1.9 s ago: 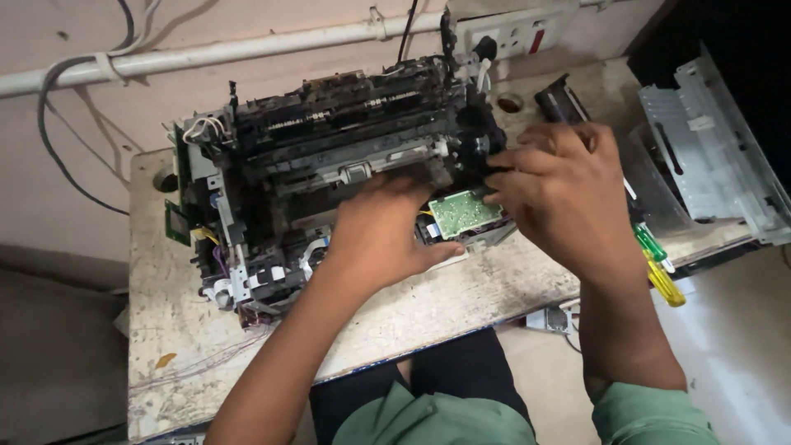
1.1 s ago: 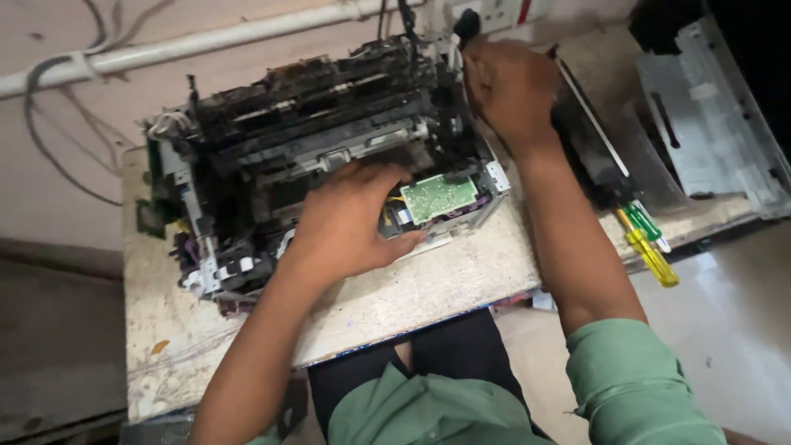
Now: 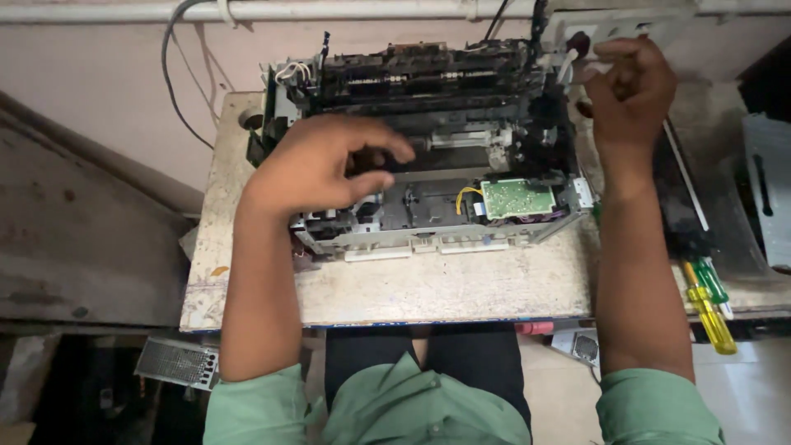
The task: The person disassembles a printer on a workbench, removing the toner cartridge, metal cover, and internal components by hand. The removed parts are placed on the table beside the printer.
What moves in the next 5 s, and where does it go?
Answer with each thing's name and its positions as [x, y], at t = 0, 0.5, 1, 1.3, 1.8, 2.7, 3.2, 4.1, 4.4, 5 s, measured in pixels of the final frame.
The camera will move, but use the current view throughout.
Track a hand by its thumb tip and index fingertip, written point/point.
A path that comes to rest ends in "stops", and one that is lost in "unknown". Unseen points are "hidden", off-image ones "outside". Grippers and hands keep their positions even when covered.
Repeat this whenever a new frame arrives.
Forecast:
left hand: [389, 187]/[405, 154] [389, 202]/[402, 181] [392, 196]/[402, 153] [402, 196]/[406, 147] [403, 194]/[402, 145] [401, 181]/[402, 145] [386, 160]/[400, 144] [346, 176]/[382, 137] [348, 181]/[380, 133] [348, 189]/[375, 147]
right hand: [587, 71]/[597, 62] [587, 78]/[592, 76] [465, 206]/[462, 191] [472, 202]/[468, 196] [450, 210]/[476, 194] [450, 184]/[472, 190] [467, 205]/[492, 196] [567, 159]/[590, 159] [567, 164]/[588, 166] [570, 170]/[590, 163]

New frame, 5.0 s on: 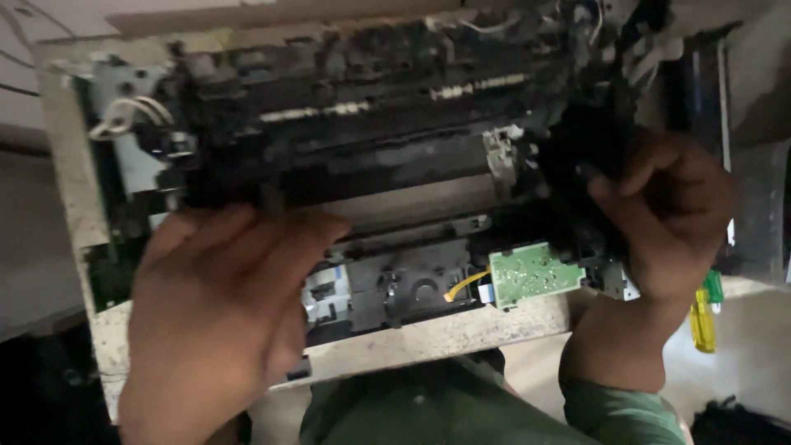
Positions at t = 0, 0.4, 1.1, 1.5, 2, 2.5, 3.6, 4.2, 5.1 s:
open printer chassis: [377, 179] [377, 179] [377, 179] [401, 167] [424, 293] [439, 323] [435, 321] [440, 330] [431, 326]
left hand: [295, 290]/[326, 221] [295, 287]/[324, 222] [277, 190]/[109, 104] [239, 192]/[134, 93] [251, 353]/[151, 342] [270, 421]/[184, 441] [269, 395]/[184, 424] [262, 408]/outside [257, 393]/[162, 413]
right hand: [598, 186]/[630, 188] [582, 184]/[614, 179] [545, 145]/[685, 72] [572, 121]/[640, 45] [625, 247]/[743, 211] [633, 290]/[740, 294] [638, 291]/[751, 291] [635, 296]/[735, 291] [633, 278]/[737, 267]

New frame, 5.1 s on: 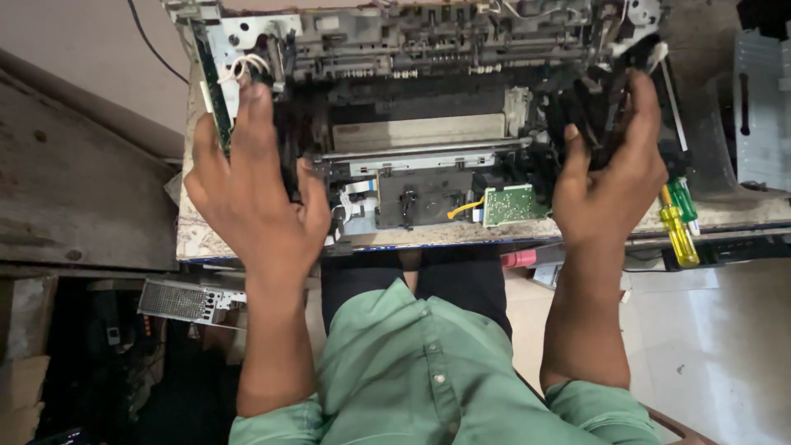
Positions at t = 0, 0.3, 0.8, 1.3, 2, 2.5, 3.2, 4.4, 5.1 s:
open printer chassis: [423, 121] [423, 126] [424, 94] [423, 115] [417, 83] [421, 79] [415, 88] stops
left hand: [301, 165]/[256, 98] [304, 173]/[253, 111] [298, 139]/[259, 64] [298, 159]/[255, 93] [298, 111]/[263, 26] [303, 83]/[273, 0] [287, 74]/[265, 44] [405, 175]/[395, 152] [401, 175]/[386, 163]
right hand: [582, 133]/[634, 80] [584, 143]/[640, 95] [576, 106]/[621, 49] [581, 131]/[630, 76] [560, 86]/[592, 16] [541, 64]/[567, 1] [458, 178]/[451, 172] [443, 179]/[447, 177] [432, 188]/[443, 189]

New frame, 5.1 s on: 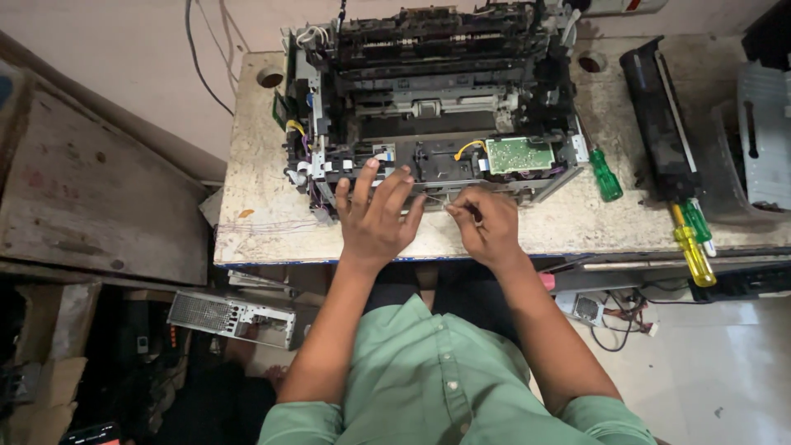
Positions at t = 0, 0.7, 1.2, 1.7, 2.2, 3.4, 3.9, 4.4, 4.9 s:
left hand: [419, 192]/[406, 180] [414, 193]/[405, 191] [416, 194]/[413, 189] [418, 195]/[414, 191] [424, 198]/[427, 188] [425, 194]/[426, 181] [429, 197]/[427, 188] [432, 198]/[433, 191] [439, 195]/[433, 186]
right hand: [448, 205]/[459, 205] [458, 193]/[464, 192] [460, 194]/[461, 194] [460, 192]/[462, 193] [467, 188]/[467, 199] [464, 191]/[466, 191] [462, 195]/[465, 192] [469, 203]/[464, 190] [463, 202]/[468, 187]

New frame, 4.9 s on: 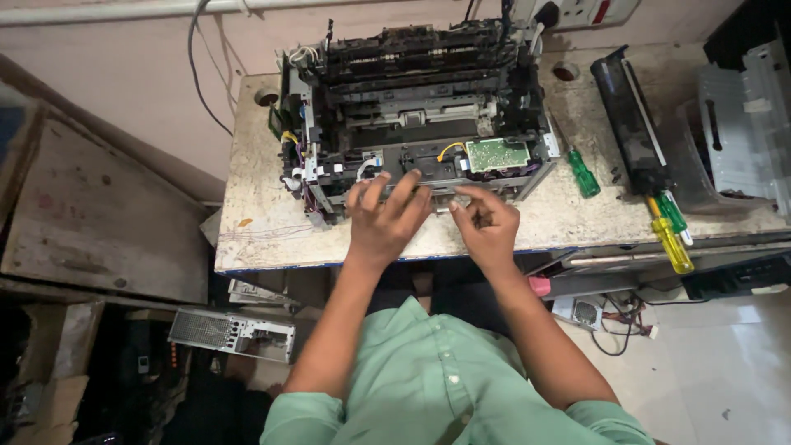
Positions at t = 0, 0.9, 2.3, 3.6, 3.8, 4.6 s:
left hand: [427, 198]/[421, 189] [364, 193]/[356, 182] [366, 193]/[362, 195] [387, 205]/[389, 205] [387, 206]/[384, 206] [339, 156]/[346, 132]
right hand: [451, 205]/[455, 190] [420, 191]/[428, 188] [567, 192]/[572, 193] [615, 191]/[615, 184] [628, 182]/[629, 175] [463, 147]/[454, 142]

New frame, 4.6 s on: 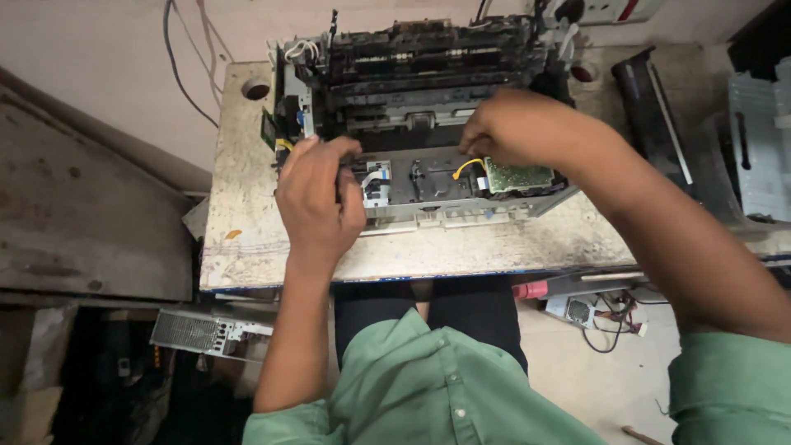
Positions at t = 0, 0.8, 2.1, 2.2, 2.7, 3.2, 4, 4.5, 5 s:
left hand: [342, 170]/[352, 144] [337, 175]/[352, 167] [338, 176]/[351, 167] [338, 175]/[351, 167] [339, 178]/[352, 170] [336, 178]/[351, 169] [335, 176]/[350, 166] [333, 177]/[349, 167] [339, 183]/[351, 175]
right hand: [474, 154]/[464, 148] [476, 149]/[465, 147] [394, 130]/[381, 130] [392, 130]/[378, 129] [396, 140]/[377, 139] [367, 136]/[375, 131] [378, 154]/[366, 147] [383, 124]/[393, 108] [543, 110]/[563, 104]

